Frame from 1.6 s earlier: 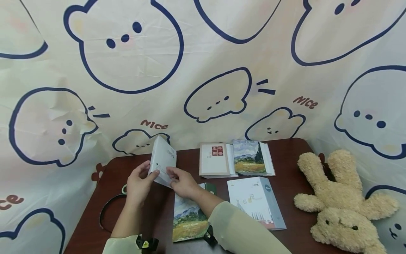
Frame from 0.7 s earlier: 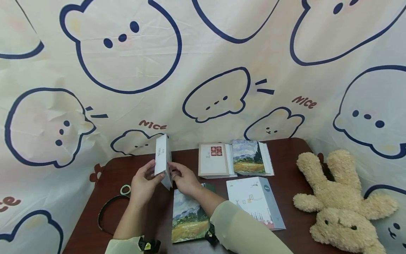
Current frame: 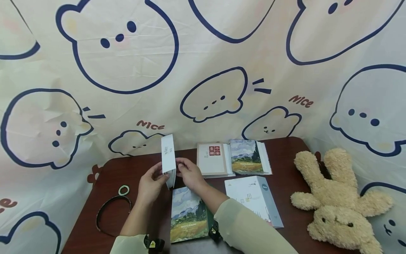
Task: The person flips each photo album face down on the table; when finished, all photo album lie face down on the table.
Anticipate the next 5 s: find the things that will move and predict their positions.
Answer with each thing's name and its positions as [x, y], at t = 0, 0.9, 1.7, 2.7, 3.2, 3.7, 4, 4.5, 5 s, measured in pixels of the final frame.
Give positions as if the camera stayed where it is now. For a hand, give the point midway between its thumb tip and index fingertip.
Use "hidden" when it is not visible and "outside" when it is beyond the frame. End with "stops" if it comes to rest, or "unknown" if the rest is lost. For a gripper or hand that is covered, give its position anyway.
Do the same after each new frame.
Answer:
white photo album: [169, 159] [177, 160] [176, 160] [173, 162] [175, 164] stops
left hand: [161, 168] [170, 171] [171, 172] [170, 174] [172, 176] [173, 177] [176, 173] [187, 166] [195, 165]
right hand: [173, 162] [181, 162] [184, 167] [185, 170] [188, 168] [191, 167] [197, 165] [206, 163] [211, 162]

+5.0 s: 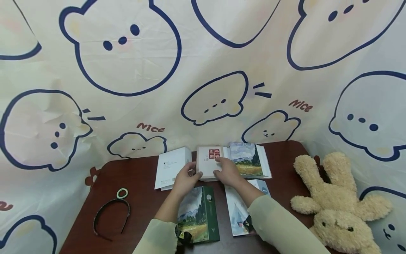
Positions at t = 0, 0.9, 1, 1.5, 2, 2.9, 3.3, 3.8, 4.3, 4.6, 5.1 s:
beige photo album with red characters: [213, 162] [211, 163] [211, 163] [209, 163] [208, 162] [204, 160] [203, 159] [201, 159] [198, 158] stops
left hand: [195, 167] [196, 168] [195, 168] [194, 167] [193, 165] [190, 162] stops
right hand: [211, 165] [212, 165] [212, 165] [210, 166] [209, 165] [206, 163] [204, 164] [201, 164] [198, 164] stops

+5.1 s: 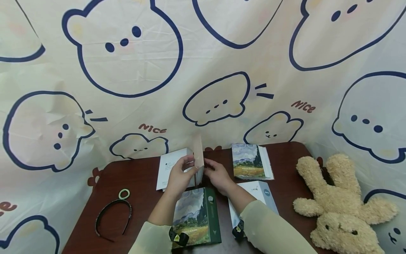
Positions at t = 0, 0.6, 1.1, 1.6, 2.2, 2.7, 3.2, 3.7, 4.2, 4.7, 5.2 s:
beige photo album with red characters: [199, 159] [200, 159] [203, 158] [205, 158] [208, 159] [210, 161] [211, 163] stops
left hand: [192, 161] [194, 163] [199, 166] [202, 168] [203, 173] [206, 174] stops
right hand: [199, 164] [201, 157] [206, 155] [210, 156] [217, 160] [221, 162] [224, 165] stops

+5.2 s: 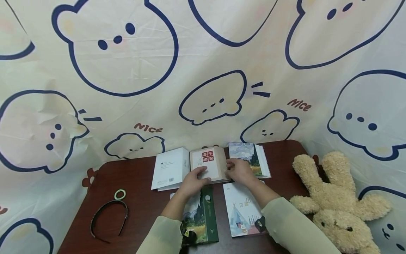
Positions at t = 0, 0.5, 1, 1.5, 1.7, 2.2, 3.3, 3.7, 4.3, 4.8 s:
green photo album with landscape painting: [249, 159] [249, 159] [249, 159] [246, 160] [246, 160] [246, 160] [244, 160] [242, 158] [239, 156] [237, 155]
left hand: [205, 172] [208, 170] [218, 169] [226, 170] [229, 170] [230, 169] [229, 168] [228, 166] [226, 164] [225, 162]
right hand: [222, 167] [225, 166] [235, 164] [246, 164] [249, 165] [250, 167] [248, 167] [247, 167] [244, 165] [241, 164]

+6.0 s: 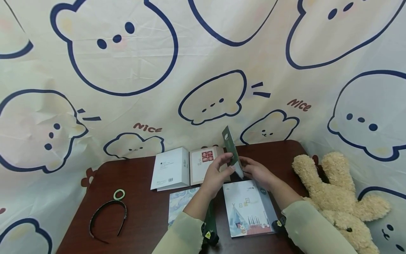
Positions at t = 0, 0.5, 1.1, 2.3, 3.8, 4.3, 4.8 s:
green photo album with landscape painting: [233, 152] [233, 151] [237, 151] [243, 152] [246, 157] [246, 159] [245, 160]
left hand: [229, 160] [229, 159] [231, 162] [237, 174] stops
right hand: [237, 163] [236, 163] [240, 157] [251, 153] [263, 158] [263, 163] [262, 166]

